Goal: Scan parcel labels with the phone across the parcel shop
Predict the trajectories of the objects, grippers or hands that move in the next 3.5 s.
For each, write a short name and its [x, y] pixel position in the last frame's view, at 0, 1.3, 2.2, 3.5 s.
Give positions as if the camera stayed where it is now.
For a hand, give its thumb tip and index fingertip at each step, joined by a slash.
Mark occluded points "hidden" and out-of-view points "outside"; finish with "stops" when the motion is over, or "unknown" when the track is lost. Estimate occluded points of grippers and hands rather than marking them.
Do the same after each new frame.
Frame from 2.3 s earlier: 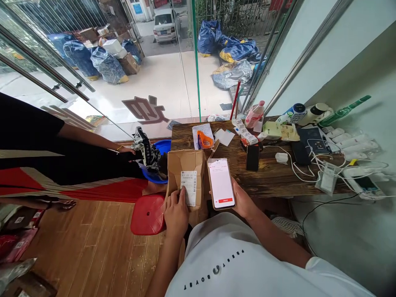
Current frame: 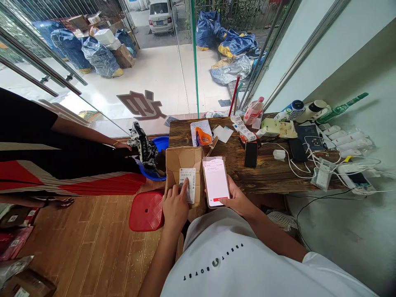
left hand: [181, 195]/[187, 179] [200, 169]/[204, 177] [204, 169]/[208, 167] [205, 166]/[208, 165]
right hand: [220, 201]/[217, 173] [228, 189]/[218, 178] [229, 180]/[217, 174] [227, 179]/[216, 171]

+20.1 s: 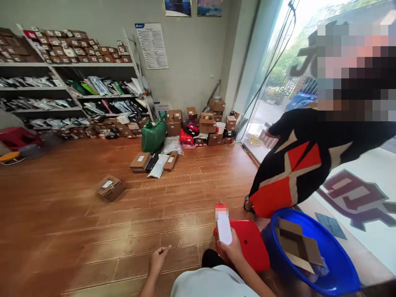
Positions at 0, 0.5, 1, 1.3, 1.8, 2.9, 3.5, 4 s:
smartphone with lit screen: [223, 225] [169, 170] [114, 166] [76, 166] [45, 149] outside outside outside
left hand: [174, 241]/[168, 251] [162, 169]/[168, 169] [112, 163]/[112, 167] [72, 161]/[76, 165] [36, 148]/[45, 149] outside outside outside
right hand: [220, 240]/[224, 229] [170, 182]/[172, 172] [117, 172]/[116, 165] [77, 173]/[76, 165] [42, 156]/[45, 148] outside outside outside

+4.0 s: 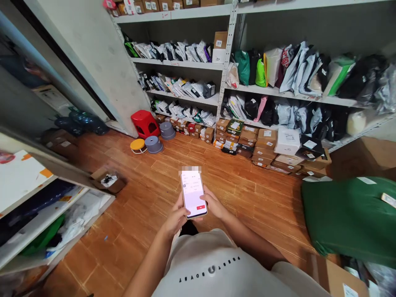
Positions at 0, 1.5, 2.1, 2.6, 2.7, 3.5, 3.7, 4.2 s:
smartphone with lit screen: [194, 192] [197, 85] [202, 85] stops
left hand: [191, 213]/[187, 185] [195, 81]/[197, 85] [200, 83]/[203, 85] [204, 86]/[208, 91] [204, 86]/[208, 90] [202, 85]/[206, 88] unknown
right hand: [201, 197]/[195, 189] [201, 80]/[198, 84] [203, 84]/[203, 86] [206, 86]/[209, 87] [206, 86]/[209, 86] [205, 85]/[206, 84] stops

